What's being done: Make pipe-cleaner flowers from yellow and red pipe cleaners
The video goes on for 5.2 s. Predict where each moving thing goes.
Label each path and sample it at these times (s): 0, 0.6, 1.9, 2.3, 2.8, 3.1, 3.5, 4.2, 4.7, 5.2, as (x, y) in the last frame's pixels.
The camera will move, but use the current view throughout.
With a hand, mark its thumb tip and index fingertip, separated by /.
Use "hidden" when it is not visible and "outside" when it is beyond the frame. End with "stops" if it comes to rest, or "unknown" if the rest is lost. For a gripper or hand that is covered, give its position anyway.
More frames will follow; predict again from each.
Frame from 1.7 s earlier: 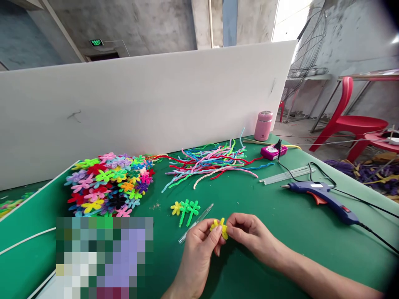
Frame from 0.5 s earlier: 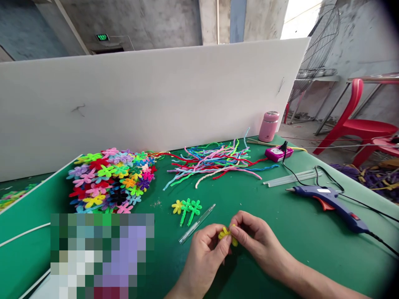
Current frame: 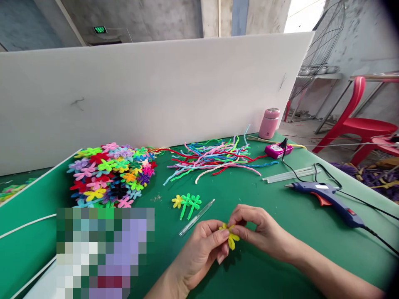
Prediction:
yellow pipe-cleaner flower: (229, 236) (225, 233) (228, 236) (230, 235) (225, 230) (228, 236) (227, 232) (225, 221) (227, 219) (229, 219)
left hand: (232, 230)/(231, 239) (228, 235)/(227, 248) (234, 236)/(229, 240) (223, 239)/(231, 247) (232, 230)/(225, 237) (234, 236)/(227, 242) (234, 233)/(227, 239) (223, 228)/(226, 223) (231, 228)/(233, 221) (231, 225)/(233, 220)
right hand: (231, 229)/(230, 232) (232, 231)/(232, 238) (234, 232)/(232, 236) (234, 231)/(239, 238) (230, 215)/(235, 229) (232, 225)/(237, 235) (232, 220)/(235, 229) (233, 221)/(234, 225) (234, 224)/(236, 230) (234, 220)/(235, 226)

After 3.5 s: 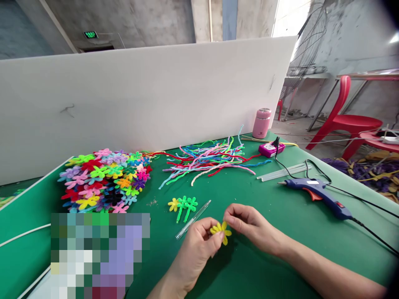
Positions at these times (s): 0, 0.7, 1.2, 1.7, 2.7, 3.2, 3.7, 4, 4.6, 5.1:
yellow pipe-cleaner flower: (221, 232) (220, 221) (222, 220) (223, 219) (222, 222) (220, 226) (217, 224) (217, 225) (219, 228) (222, 227)
left hand: (228, 232)/(222, 239) (218, 229)/(221, 223) (225, 227)/(228, 221) (226, 225)/(228, 220) (226, 231)/(226, 223) (221, 231)/(225, 230) (220, 224)/(221, 228) (221, 223)/(220, 227) (226, 227)/(224, 237) (225, 225)/(224, 234)

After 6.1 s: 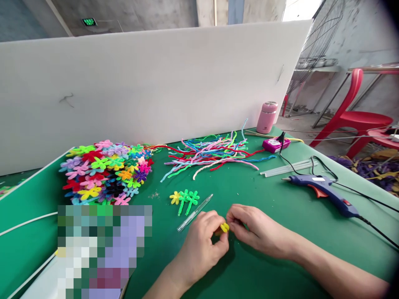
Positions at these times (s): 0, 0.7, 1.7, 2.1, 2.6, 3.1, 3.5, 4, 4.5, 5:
yellow pipe-cleaner flower: (224, 227) (223, 221) (225, 222) (225, 225) (223, 216) stops
left hand: (223, 232)/(226, 240) (226, 222)/(225, 230) (228, 222)/(225, 230) (229, 224)/(226, 230) (217, 211)/(226, 216) (228, 222)/(230, 219) stops
right hand: (232, 225)/(233, 233) (230, 212)/(228, 217) (227, 211)/(234, 225) (226, 217)/(233, 226) (229, 212)/(231, 218) (231, 220)/(228, 222) (231, 217)/(232, 224) stops

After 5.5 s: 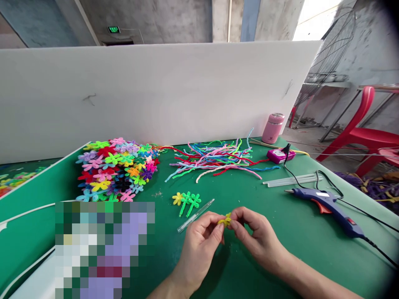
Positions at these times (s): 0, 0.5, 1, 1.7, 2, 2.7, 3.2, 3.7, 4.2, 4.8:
left hand: (227, 222)/(231, 225) (226, 222)/(232, 222) (226, 220)/(233, 222) (227, 222)/(229, 224) (227, 222)/(231, 223) (227, 223)/(235, 223) (226, 222)/(235, 220) (226, 222)/(231, 217) (221, 227)/(227, 226) (220, 228)/(230, 230)
right hand: (232, 222)/(233, 230) (231, 221)/(230, 229) (230, 221)/(230, 229) (230, 226)/(230, 232) (230, 226)/(231, 232) (231, 225)/(232, 232) (230, 223)/(232, 231) (231, 212)/(233, 222) (227, 221)/(231, 228) (237, 230)/(236, 233)

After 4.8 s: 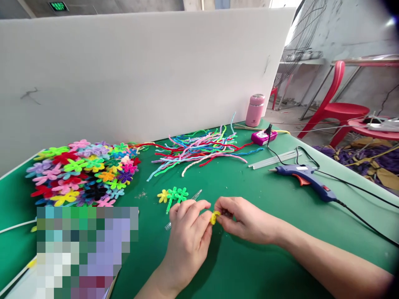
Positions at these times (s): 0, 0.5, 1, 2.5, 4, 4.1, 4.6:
yellow pipe-cleaner flower: (214, 217) (213, 215) (209, 211) (214, 217) (209, 215) (208, 215) (206, 211)
right hand: (222, 219)/(221, 222) (221, 219)/(222, 222) (212, 214)/(215, 219) (217, 214)/(220, 222) (215, 209)/(220, 218) (215, 208)/(220, 218) (210, 213)/(215, 220)

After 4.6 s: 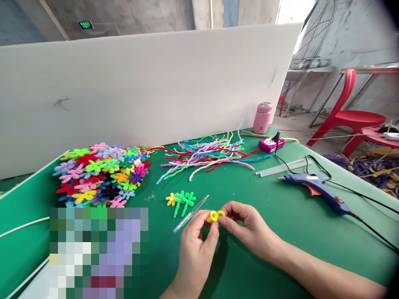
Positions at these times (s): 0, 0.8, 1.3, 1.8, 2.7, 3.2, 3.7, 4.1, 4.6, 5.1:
yellow pipe-cleaner flower: (215, 216) (221, 223) (219, 218) (218, 218) (215, 226) (212, 227) (207, 228) (206, 220) (206, 226) (214, 238)
left hand: (217, 221)/(220, 221) (218, 228)/(225, 228) (222, 222)/(224, 225) (222, 220)/(223, 225) (217, 222)/(222, 230) (215, 224)/(215, 234) (213, 222)/(211, 233) (208, 213)/(209, 222) (210, 222)/(209, 234) (206, 239)/(216, 242)
right hand: (219, 218)/(224, 225) (224, 227)/(229, 231) (221, 220)/(227, 225) (221, 220)/(221, 218) (221, 227)/(217, 228) (218, 228)/(216, 229) (213, 223)/(213, 228) (214, 216)/(208, 216) (213, 225)/(209, 228) (216, 229)/(220, 237)

